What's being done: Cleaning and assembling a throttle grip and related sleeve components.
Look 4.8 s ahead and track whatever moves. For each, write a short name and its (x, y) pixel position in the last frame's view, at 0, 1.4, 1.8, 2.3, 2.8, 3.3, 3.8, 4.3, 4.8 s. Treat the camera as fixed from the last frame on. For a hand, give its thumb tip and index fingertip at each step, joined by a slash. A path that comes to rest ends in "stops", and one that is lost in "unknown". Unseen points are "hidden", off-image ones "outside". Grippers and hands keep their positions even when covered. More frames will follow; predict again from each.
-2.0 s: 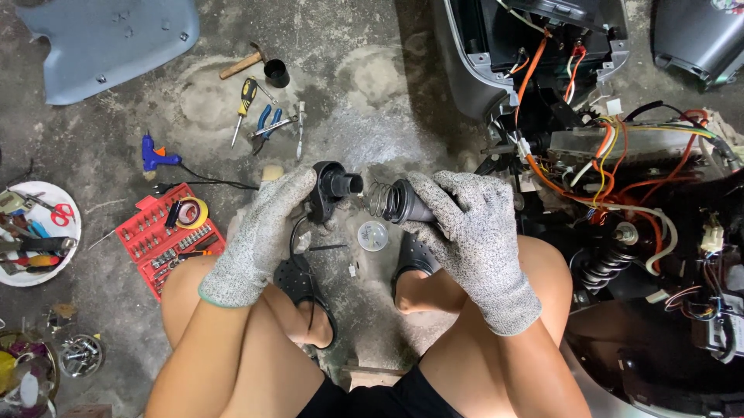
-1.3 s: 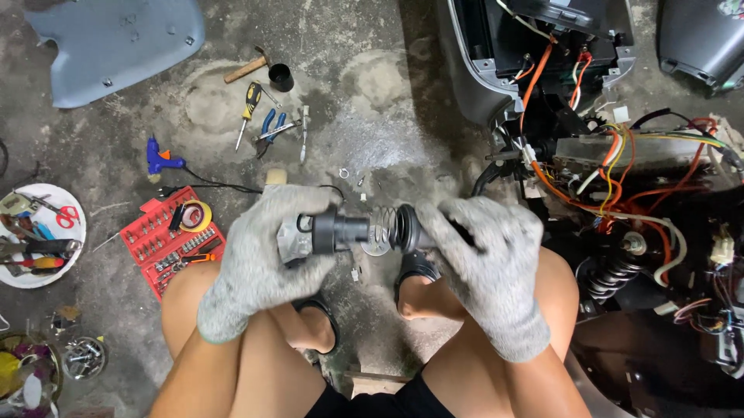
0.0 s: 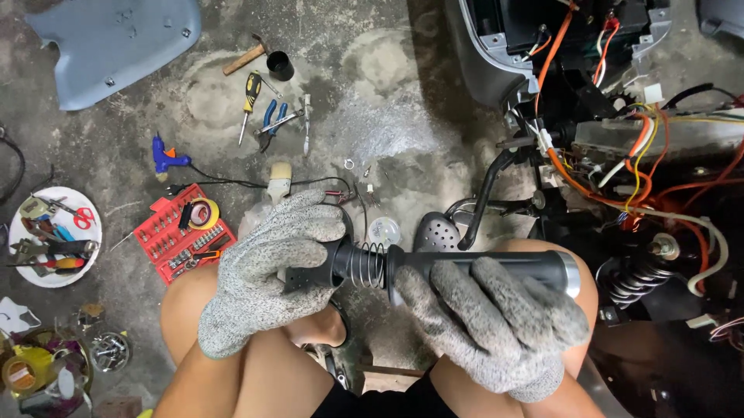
black throttle grip with silver end cap: (482, 271) (491, 291) (495, 270) (495, 253) (481, 237) (462, 238) (459, 239) (464, 250) (477, 270)
black throttle housing with sleeve: (331, 262) (327, 281) (335, 286) (342, 281) (346, 269) (350, 267) (353, 267) (348, 273) (333, 277)
metal coil spring: (369, 265) (363, 284) (369, 286) (378, 278) (383, 260) (386, 258) (384, 258) (376, 269) (362, 272)
left hand: (331, 296)/(321, 257) (338, 307)/(325, 264) (336, 315)/(330, 270) (349, 308)/(338, 263) (348, 301)/(339, 253) (347, 299)/(345, 244) (346, 300)/(348, 246) (346, 306)/(347, 255) (343, 303)/(333, 256)
right hand: (452, 303)/(418, 283) (426, 380)/(406, 365) (435, 374)/(416, 367) (455, 303)/(436, 303) (447, 273)/(429, 258) (435, 274)/(421, 248) (433, 272)/(420, 248) (426, 295)/(407, 258) (443, 304)/(412, 286)

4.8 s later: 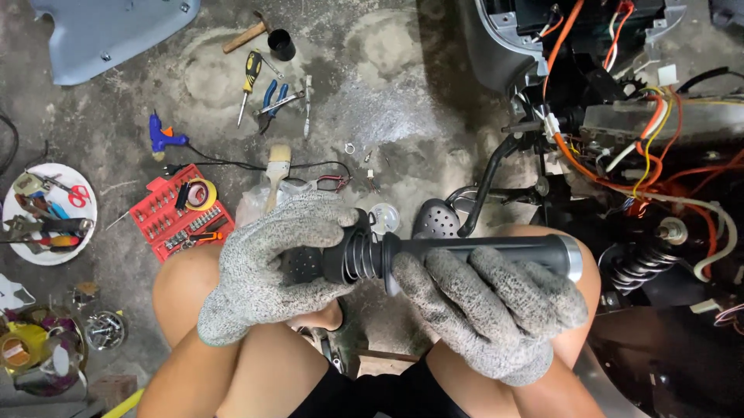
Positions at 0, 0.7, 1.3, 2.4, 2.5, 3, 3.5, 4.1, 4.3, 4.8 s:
black throttle grip with silver end cap: (482, 254) (474, 230) (460, 230) (433, 246) (427, 239) (398, 222) (392, 210) (402, 216) (399, 218) (414, 230)
black throttle housing with sleeve: (335, 258) (338, 243) (340, 240) (356, 256) (353, 245) (343, 206) (343, 195) (349, 202) (350, 203) (359, 204)
metal coil spring: (364, 254) (371, 243) (370, 238) (385, 249) (381, 241) (362, 213) (359, 201) (368, 207) (369, 209) (378, 213)
left hand: (344, 285)/(335, 236) (344, 275)/(337, 208) (346, 273)/(337, 207) (360, 295)/(343, 233) (357, 288)/(342, 217) (337, 226)/(343, 178) (334, 199)/(344, 169) (342, 205)/(348, 171) (339, 205)/(346, 172) (365, 236)/(358, 170)
right hand: (446, 289)/(415, 269) (419, 265)/(405, 233) (432, 268)/(405, 217) (407, 271)/(415, 228) (415, 260)/(414, 215) (403, 253)/(402, 194) (406, 244)/(405, 193) (418, 258)/(411, 193) (416, 253)/(411, 195) (407, 251)/(417, 195)

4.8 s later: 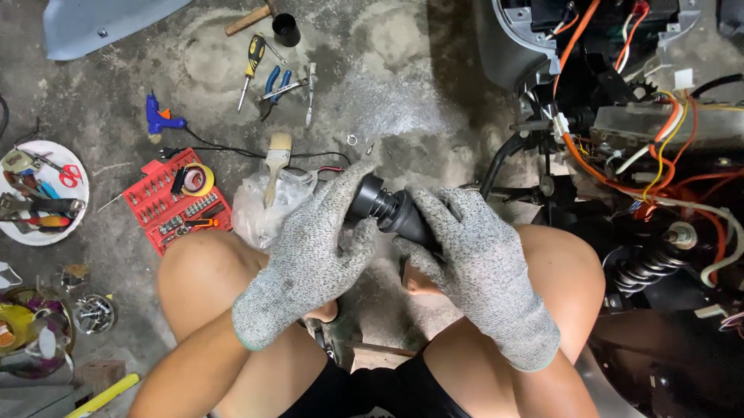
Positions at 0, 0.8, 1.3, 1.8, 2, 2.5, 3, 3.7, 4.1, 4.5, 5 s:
black throttle grip with silver end cap: (418, 225) (416, 226) (415, 225) (422, 225) (421, 230) (416, 223) (410, 221) (412, 216) (408, 218) (411, 221) (401, 212)
black throttle housing with sleeve: (364, 197) (372, 205) (373, 205) (378, 212) (385, 220) (381, 213) (374, 209) (369, 203) (371, 204) (375, 208) (378, 204)
metal coil spring: (384, 207) (390, 213) (391, 212) (397, 217) (401, 224) hidden hidden hidden hidden hidden hidden
left hand: (368, 230)/(365, 162) (364, 244)/(366, 173) (364, 241)/(365, 177) (366, 247)/(364, 174) (369, 254)/(368, 187) (345, 247)/(370, 180) (361, 235)/(371, 178) (360, 233)/(371, 179) (353, 230)/(373, 176) (355, 240)/(376, 183) (373, 234)/(377, 176)
right hand: (411, 247)/(423, 190) (407, 252)/(413, 198) (405, 247)/(416, 195) (419, 251)/(419, 194) (423, 257)/(419, 202) (417, 250)/(415, 193) (414, 245)/(418, 192) (430, 241)/(431, 184) (427, 239)/(420, 194) (405, 247)/(410, 204) (412, 237)/(414, 183)

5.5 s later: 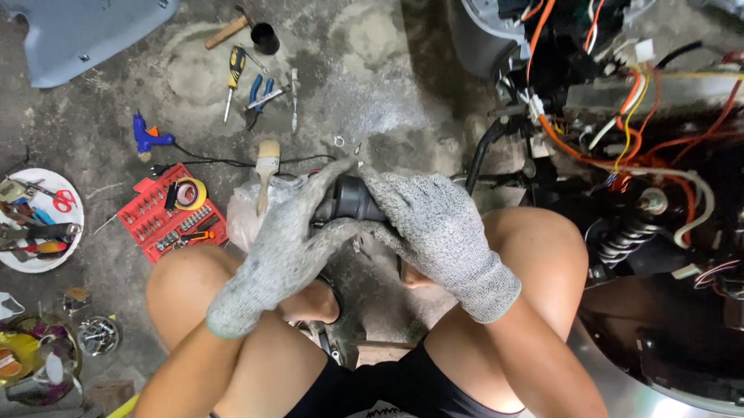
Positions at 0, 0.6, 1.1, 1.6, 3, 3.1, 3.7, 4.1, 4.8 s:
black throttle grip with silver end cap: (374, 203) (393, 178) (388, 178) (384, 184) (399, 192) (400, 192) (407, 194) stops
black throttle housing with sleeve: (341, 199) (306, 187) (297, 190) (292, 196) (319, 196) (321, 198) (321, 204) stops
left hand: (354, 227)/(346, 164) (324, 219)/(304, 150) (319, 218)/(295, 151) (318, 227)/(290, 156) (333, 225)/(313, 164) (338, 225)/(317, 166) (341, 232)/(323, 170) (344, 238)/(323, 171) (354, 242)/(328, 175)
right hand: (379, 229)/(375, 174) (454, 165)/(430, 158) (454, 177)/(432, 150) (441, 207)/(445, 143) (433, 217)/(442, 171) (431, 221)/(444, 169) (446, 220)/(451, 171) stops

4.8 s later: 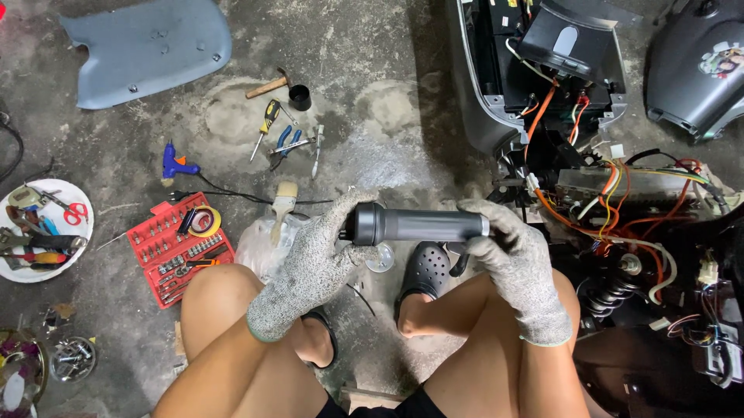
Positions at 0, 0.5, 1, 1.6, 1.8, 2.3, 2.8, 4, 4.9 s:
black throttle grip with silver end cap: (434, 225) (433, 225) (433, 261) (431, 245) (432, 249) (428, 239) (424, 232) (390, 330) (386, 324)
black throttle housing with sleeve: (364, 224) (362, 223) (396, 255) (372, 235) (367, 238) (360, 237) (356, 232) (379, 324) (372, 321)
left hand: (387, 257)/(370, 199) (382, 256)/(368, 197) (381, 274)/(406, 231) (379, 266)/(386, 211) (382, 271)/(381, 212) (372, 268)/(373, 213) (368, 259)/(367, 207) (380, 350)/(395, 353) (391, 352)/(389, 338)
right hand: (466, 246)/(468, 213) (460, 246)/(468, 211) (418, 287)/(409, 243) (418, 273)/(434, 215) (458, 254)/(450, 229) (478, 248)/(461, 221) (467, 244)/(458, 216) (404, 330)/(392, 320) (397, 321)/(382, 311)

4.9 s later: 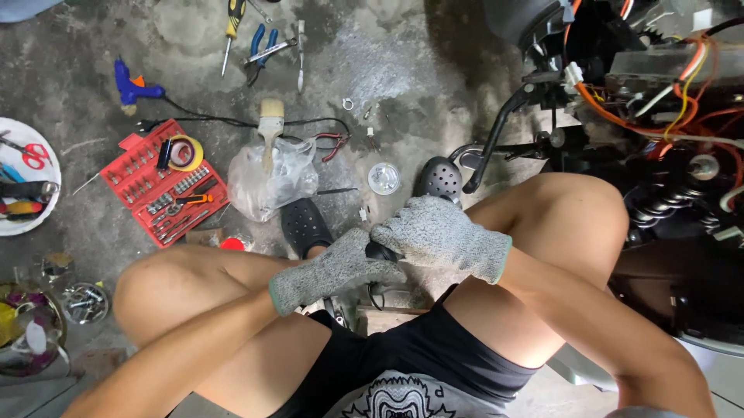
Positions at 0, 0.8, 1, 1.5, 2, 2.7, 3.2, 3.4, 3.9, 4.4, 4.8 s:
black throttle grip with silver end cap: (389, 252) (403, 246) (396, 232) (407, 211) (421, 167) (455, 145) (476, 141) (475, 142) (477, 145) (479, 133) (467, 143)
black throttle housing with sleeve: (374, 250) (385, 245) (378, 232) (383, 210) (387, 147) (432, 123) (425, 125) (416, 123) (400, 130) (394, 120) (412, 126)
metal coil spring: hidden hidden hidden hidden hidden hidden (456, 139) (452, 138) (443, 143) (437, 132) (457, 132)
left hand: (397, 280)/(394, 265) (406, 272)/(402, 251) (405, 258)/(395, 241) (398, 234)/(396, 219) (408, 159)/(400, 152) (450, 129)/(440, 121) (443, 149)/(447, 117) (439, 152)/(439, 110) (421, 159)/(426, 114) (418, 153)/(420, 104) (437, 153)/(443, 107)
right hand: (401, 248)/(385, 240) (412, 238)/(409, 227) (414, 234)/(402, 223) (412, 235)/(399, 197) (426, 174)/(411, 122) (451, 158)/(451, 113) (460, 150)/(469, 131) (458, 150)/(464, 127) (456, 156)/(463, 108) (462, 145)/(475, 104) (452, 158)/(454, 110)

